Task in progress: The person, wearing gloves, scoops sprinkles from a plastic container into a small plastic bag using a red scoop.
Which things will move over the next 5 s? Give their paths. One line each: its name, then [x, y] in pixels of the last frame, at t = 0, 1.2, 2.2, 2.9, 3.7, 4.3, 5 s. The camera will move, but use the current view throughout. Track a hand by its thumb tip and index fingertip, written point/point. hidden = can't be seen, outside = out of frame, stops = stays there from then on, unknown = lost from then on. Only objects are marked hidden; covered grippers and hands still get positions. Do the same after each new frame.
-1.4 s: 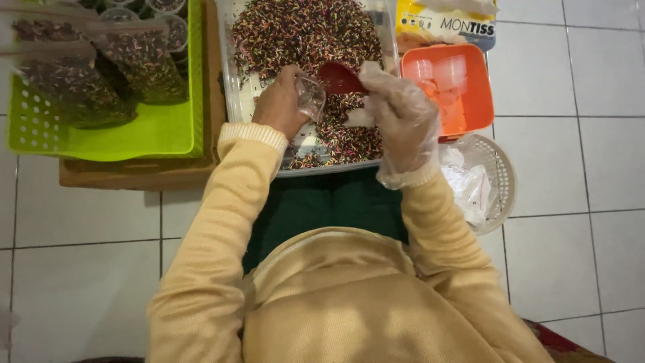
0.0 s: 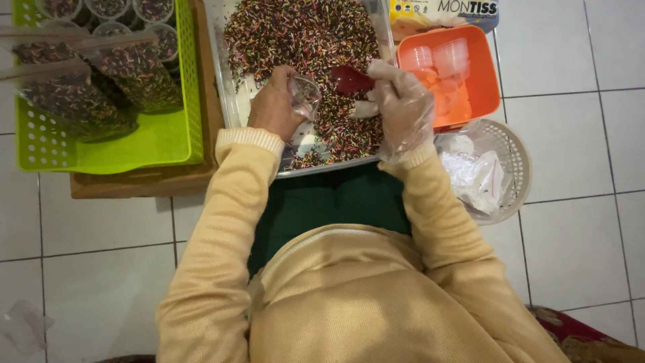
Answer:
red scoop: [351, 80] [331, 73] [323, 73] [343, 81] [348, 72] [343, 65] [350, 79]
right hand: [382, 75]/[370, 69] [369, 80]/[360, 75] [364, 83]/[355, 79] [379, 78]/[366, 70] [373, 68]/[364, 67] [367, 76]/[364, 69] [380, 80]/[369, 76]

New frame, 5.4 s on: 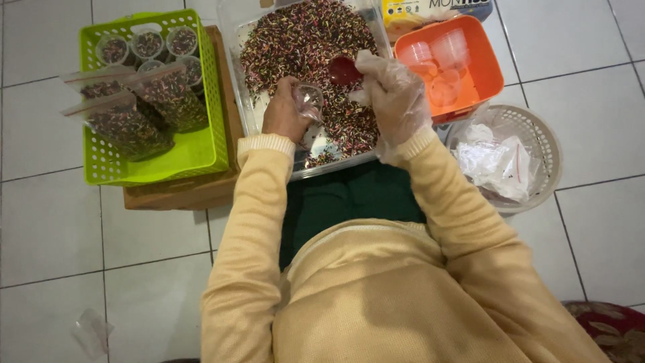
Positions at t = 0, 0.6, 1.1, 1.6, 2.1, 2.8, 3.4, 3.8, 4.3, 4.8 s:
red scoop: [345, 71] [345, 77] [372, 96] [359, 82] [353, 83] [350, 84] [328, 80] [355, 92] [330, 82] [347, 82]
right hand: [367, 70]/[360, 66] [372, 68]/[361, 67] [389, 78]/[388, 94] [381, 76]/[392, 76] [382, 67]/[369, 69] [369, 75]/[362, 76] [357, 79]/[350, 76] [372, 86]/[364, 80] [357, 83]/[350, 77] [372, 75]/[362, 74]

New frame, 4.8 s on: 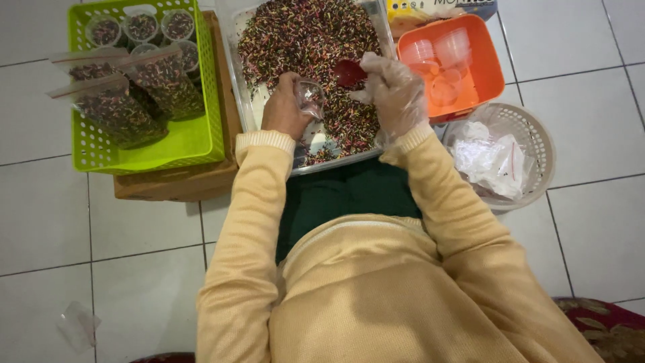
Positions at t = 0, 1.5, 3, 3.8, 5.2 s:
red scoop: [349, 74] [333, 72] [338, 66] [346, 67] [335, 71]
right hand: [375, 67]/[364, 66] [358, 75]/[355, 66] [364, 66]/[354, 66] [369, 72]/[358, 71] [365, 68]/[356, 65]

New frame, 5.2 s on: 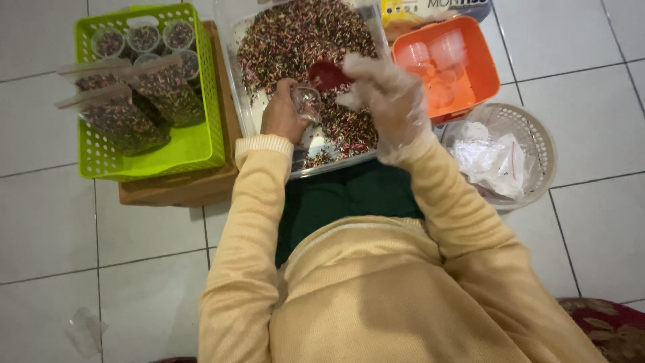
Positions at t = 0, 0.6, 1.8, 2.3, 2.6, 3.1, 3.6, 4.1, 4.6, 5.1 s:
red scoop: [328, 75] [345, 76] [322, 72] [341, 82] [317, 81] [322, 99] [344, 73] [330, 77] [352, 78] [327, 78]
right hand: [356, 71]/[348, 68] [374, 64]/[361, 67] [347, 80]/[345, 75] [370, 76]/[358, 70] [356, 79]/[343, 80] [346, 106]/[337, 101] [373, 72]/[362, 72] [362, 77]/[355, 73] [368, 73]/[359, 72] [348, 83]/[348, 74]

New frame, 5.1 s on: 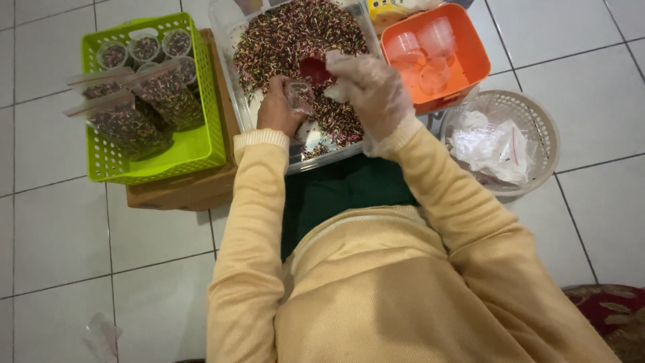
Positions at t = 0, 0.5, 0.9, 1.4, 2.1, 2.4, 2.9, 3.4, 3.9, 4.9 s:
red scoop: [314, 71] [341, 73] [329, 69] [343, 76] [318, 71] [334, 68] [324, 70] [340, 67] [328, 70] [322, 70]
right hand: [334, 74]/[334, 66] [356, 67]/[346, 70] [359, 60]/[354, 57] [358, 65]/[350, 72] [340, 67]/[339, 67] [352, 64]/[344, 63] [353, 62]/[341, 62] [363, 58]/[351, 65] [355, 58]/[347, 58] [354, 57]/[343, 63]

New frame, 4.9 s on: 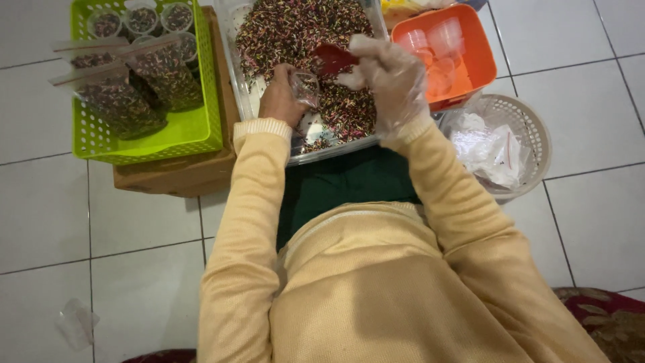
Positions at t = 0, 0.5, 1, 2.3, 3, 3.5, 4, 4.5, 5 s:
red scoop: [333, 58] [346, 68] [326, 63] [342, 65] [345, 52] [343, 66] [342, 56] [343, 65] [343, 70]
right hand: [367, 48]/[355, 53] [365, 59]/[356, 68] [346, 69]/[342, 55] [363, 53]/[353, 47] [371, 44]/[357, 49] [367, 53]/[359, 55] [367, 54]/[354, 54] [374, 50]/[361, 54] [363, 58]/[362, 46]

